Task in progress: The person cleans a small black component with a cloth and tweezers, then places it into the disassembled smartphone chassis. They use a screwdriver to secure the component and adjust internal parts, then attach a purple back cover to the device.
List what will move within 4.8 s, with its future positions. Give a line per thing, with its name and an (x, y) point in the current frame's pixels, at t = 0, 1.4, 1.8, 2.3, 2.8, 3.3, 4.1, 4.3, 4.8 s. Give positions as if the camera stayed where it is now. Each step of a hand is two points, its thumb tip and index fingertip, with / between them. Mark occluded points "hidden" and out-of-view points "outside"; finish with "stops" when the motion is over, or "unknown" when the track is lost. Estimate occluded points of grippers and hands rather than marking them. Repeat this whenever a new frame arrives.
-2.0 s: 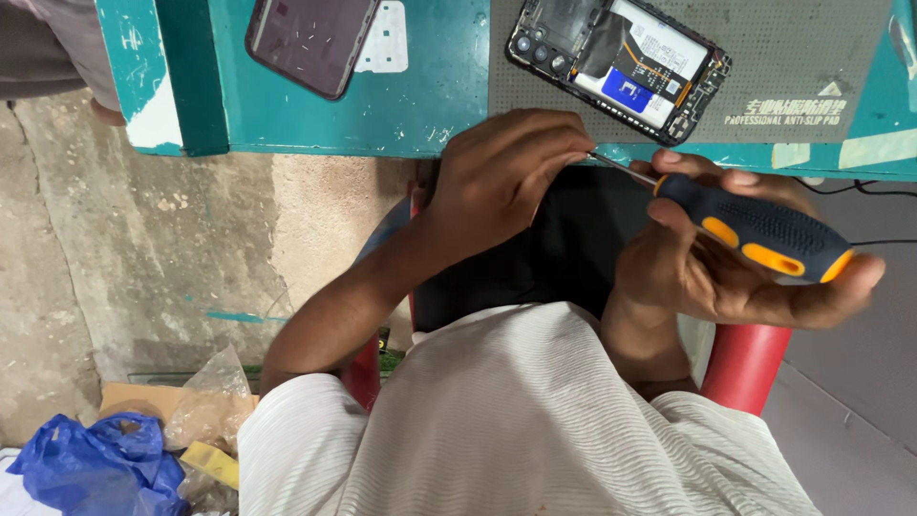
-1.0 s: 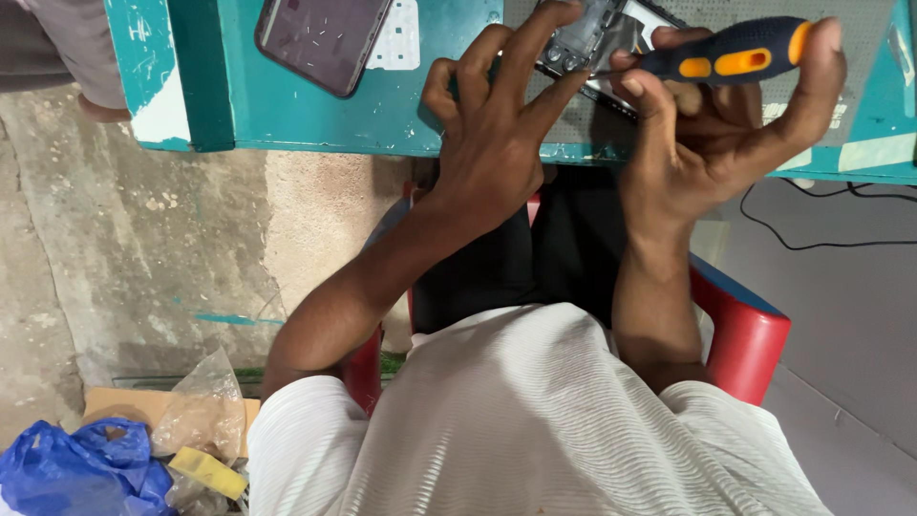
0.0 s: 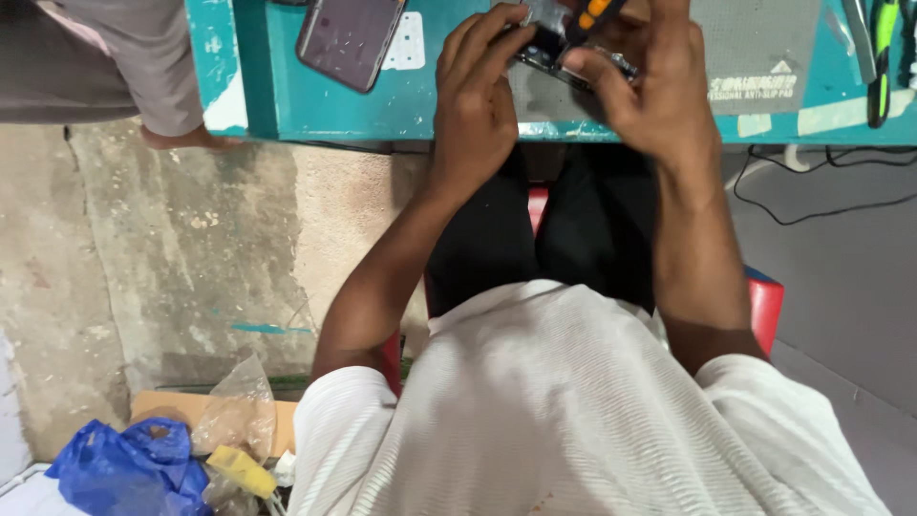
black and orange screwdriver: (587, 19) (608, 26) (597, 21) outside (582, 9) (590, 2) outside outside (586, 4)
left hand: (491, 77)/(528, 23) outside outside outside (482, 46)/(490, 41) (460, 95)/(465, 82) (478, 83)/(481, 64) (480, 77)/(483, 57) (465, 92)/(466, 71)
right hand: (575, 44)/outside (558, 59)/outside (563, 53)/outside (574, 26)/outside (556, 45)/outside (540, 46)/outside (543, 35)/outside (537, 47)/outside (549, 35)/outside

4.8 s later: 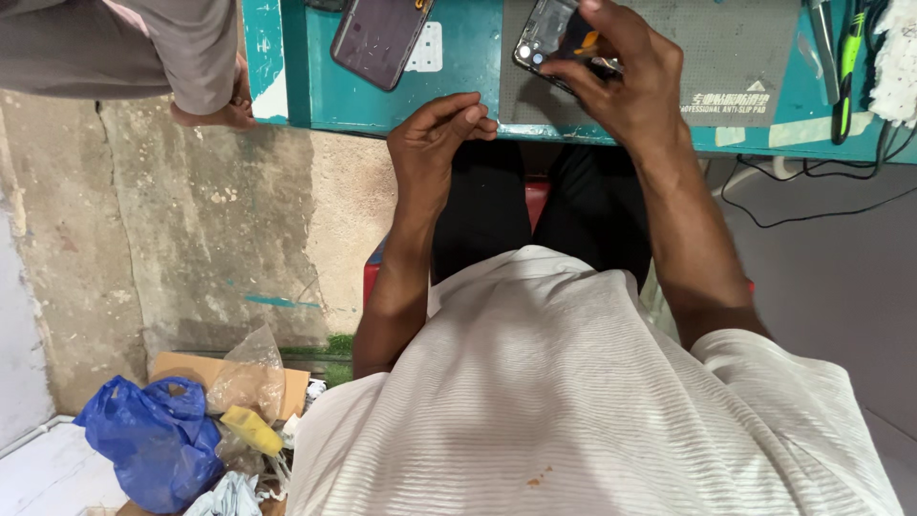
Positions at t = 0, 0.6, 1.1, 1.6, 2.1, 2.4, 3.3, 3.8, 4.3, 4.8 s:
black and orange screwdriver: (577, 40) (583, 34) (578, 34) (582, 31) (564, 25) (573, 27) (587, 21) (585, 28) (681, 92) (655, 142)
left hand: (474, 111)/(475, 93) (476, 115)/(480, 96) (478, 118)/(480, 99) (485, 122)/(487, 102) (494, 106)/(495, 87) (516, 79)/(534, 69) (529, 82)/(533, 66) (532, 80)/(534, 62) (529, 126)/(526, 97) (552, 144)/(546, 111)
right hand: (547, 64)/outside (546, 59)/(602, 1) (549, 58)/(596, 2) (583, 37)/outside (566, 52)/(581, 6) (580, 48)/(574, 9) (582, 49)/(598, 45) (560, 35)/(598, 3) (624, 96)/(746, 76) (605, 146)/(724, 132)

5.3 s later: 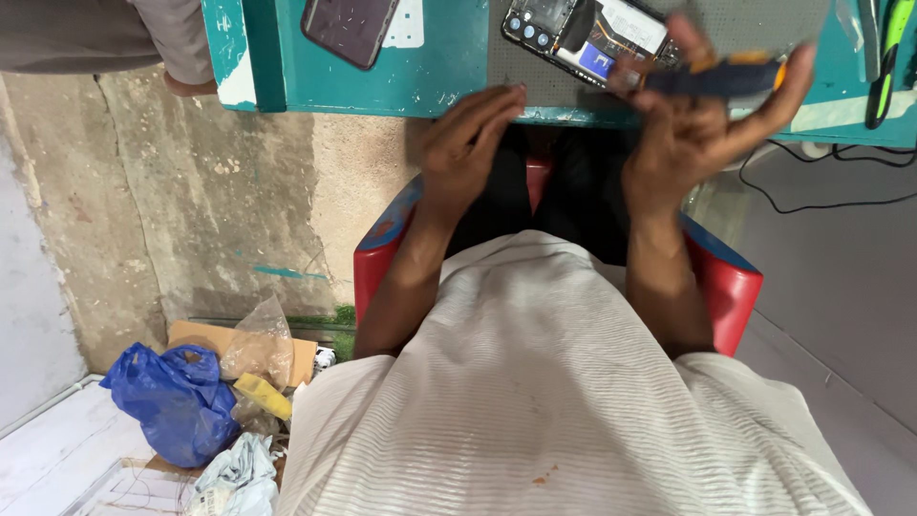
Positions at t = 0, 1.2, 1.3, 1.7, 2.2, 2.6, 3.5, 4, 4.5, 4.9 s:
black and orange screwdriver: (702, 79) outside (682, 3) (640, 24) (620, 28) (614, 14) (616, 16) (630, 10) outside (694, 28)
left hand: (514, 111)/(516, 90) (505, 61)/(500, 40) (511, 51)/(504, 28) (507, 52)/(510, 23) (502, 52)/(506, 26) (506, 50)/(507, 24) (504, 50)/(506, 26) (504, 50)/(508, 26) (503, 48)/(511, 25) (497, 37)/(508, 1)
right hand: (653, 86)/(798, 73) (652, 13)/outside (628, 28)/outside (578, 30)/outside (566, 35)/outside (571, 22)/outside (568, 25)/outside (583, 20)/outside outside (625, 34)/(618, 30)

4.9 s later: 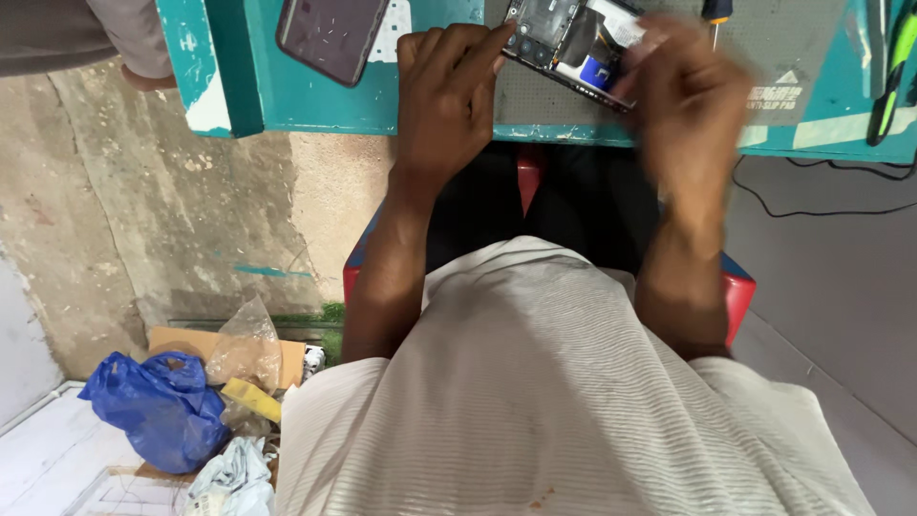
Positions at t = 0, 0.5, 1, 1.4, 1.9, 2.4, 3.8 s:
left hand: (499, 58)/(512, 23) (491, 56)/(500, 17) (492, 65)/(503, 23) (496, 62)/(503, 24) (502, 62)/(499, 35) (504, 75)/(497, 74) (524, 66)/outside
right hand: (637, 59)/(628, 51) (578, 76)/(552, 70) (578, 78)/(554, 74) (578, 76)/(552, 74) (667, 25)/(684, 14) outside (858, 46)/(869, 33)

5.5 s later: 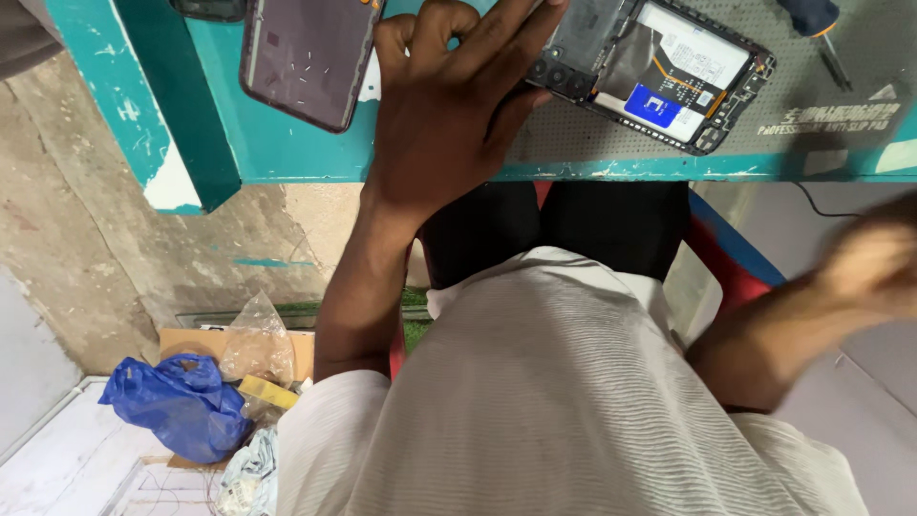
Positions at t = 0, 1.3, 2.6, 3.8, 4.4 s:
metal tweezers: hidden (619, 194) (584, 193) outside outside
small black camera cover: (557, 76) (557, 76) (585, 103) hidden (641, 284)
left hand: (547, 94)/(554, 3) (542, 89)/(551, 24) (543, 92)/(565, 55) (520, 22)/(555, 2) (316, 20)/outside
right hand: outside (600, 153)/(622, 142) (555, 168)/(569, 168) outside (906, 36)/(909, 8)

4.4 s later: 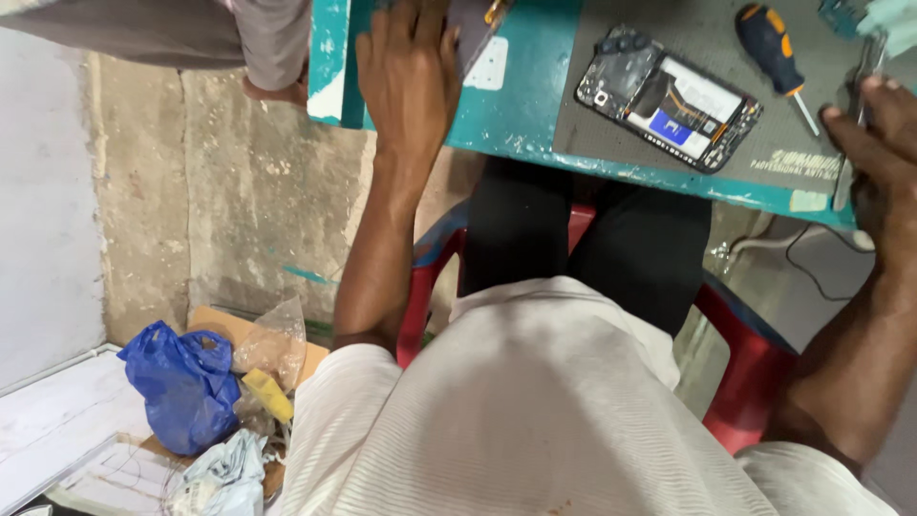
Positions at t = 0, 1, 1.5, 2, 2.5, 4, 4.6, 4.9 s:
disassembled smartphone chassis: (668, 103) (657, 106) (657, 111) (683, 115) (708, 126) (544, 99) stops
purple phone back cover: (473, 26) (469, 44) (484, 53) (476, 53) (507, 29) (453, 52) stops
left hand: (450, 36)/outside (470, 46)/(421, 17) (478, 43)/(436, 48) (451, 19)/(420, 63) outside/(445, 2) (423, 10)/(411, 58) (426, 14)/(407, 63) (429, 17)/(412, 63)
right hand: (841, 142)/(838, 119) (651, 163)/(723, 76) (655, 165)/(730, 82) (674, 170)/(768, 97) (679, 172)/(780, 101) (616, 52)/(607, 45) (598, 96)/(593, 93) (674, 15)/(655, 5)

